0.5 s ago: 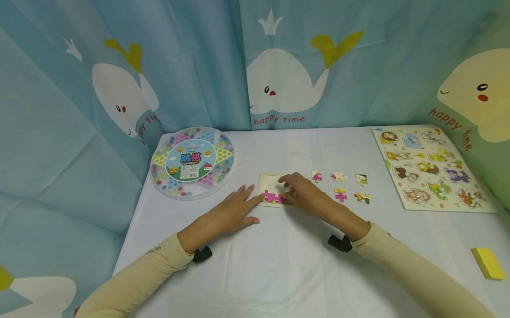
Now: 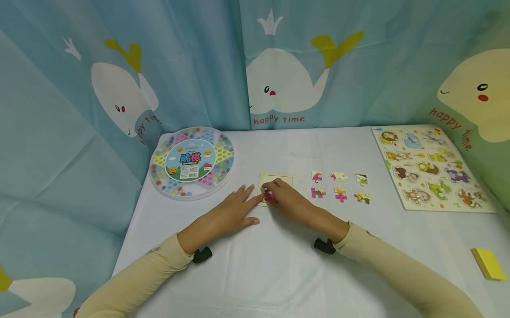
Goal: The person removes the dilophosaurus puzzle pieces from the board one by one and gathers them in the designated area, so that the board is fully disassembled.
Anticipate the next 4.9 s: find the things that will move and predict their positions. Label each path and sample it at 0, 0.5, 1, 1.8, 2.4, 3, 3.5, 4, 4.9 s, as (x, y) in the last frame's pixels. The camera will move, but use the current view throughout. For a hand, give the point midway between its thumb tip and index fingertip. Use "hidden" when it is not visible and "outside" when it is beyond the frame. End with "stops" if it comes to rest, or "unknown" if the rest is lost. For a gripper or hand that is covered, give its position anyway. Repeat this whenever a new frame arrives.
pink and green corner jigsaw piece: (268, 197) (266, 197) (266, 197) (269, 197) (317, 190) (318, 211) stops
right hand: (275, 196) (274, 196) (274, 198) (281, 193) (329, 189) (330, 207) (323, 204) (295, 196) (289, 199)

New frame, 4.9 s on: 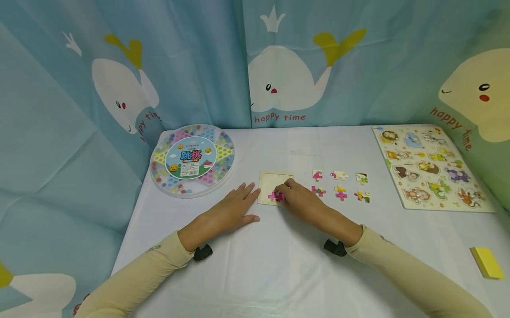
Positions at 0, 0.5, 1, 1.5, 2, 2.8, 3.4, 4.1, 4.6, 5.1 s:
mostly pink jigsaw piece: (277, 196) (277, 196) (278, 196) (279, 194) (324, 185) (341, 209) stops
right hand: (289, 197) (290, 198) (289, 198) (292, 193) (338, 186) (356, 209) (347, 199) (296, 196) stops

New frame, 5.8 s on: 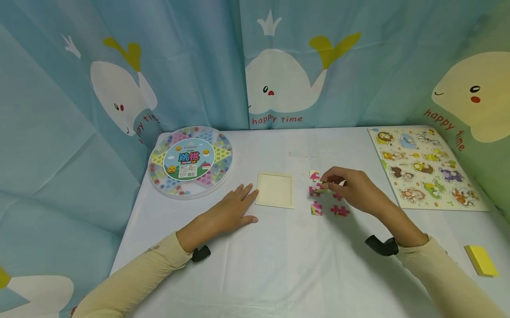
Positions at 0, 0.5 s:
green corner jigsaw piece with pink: (323, 186) (369, 208)
right hand: (334, 186) (379, 202)

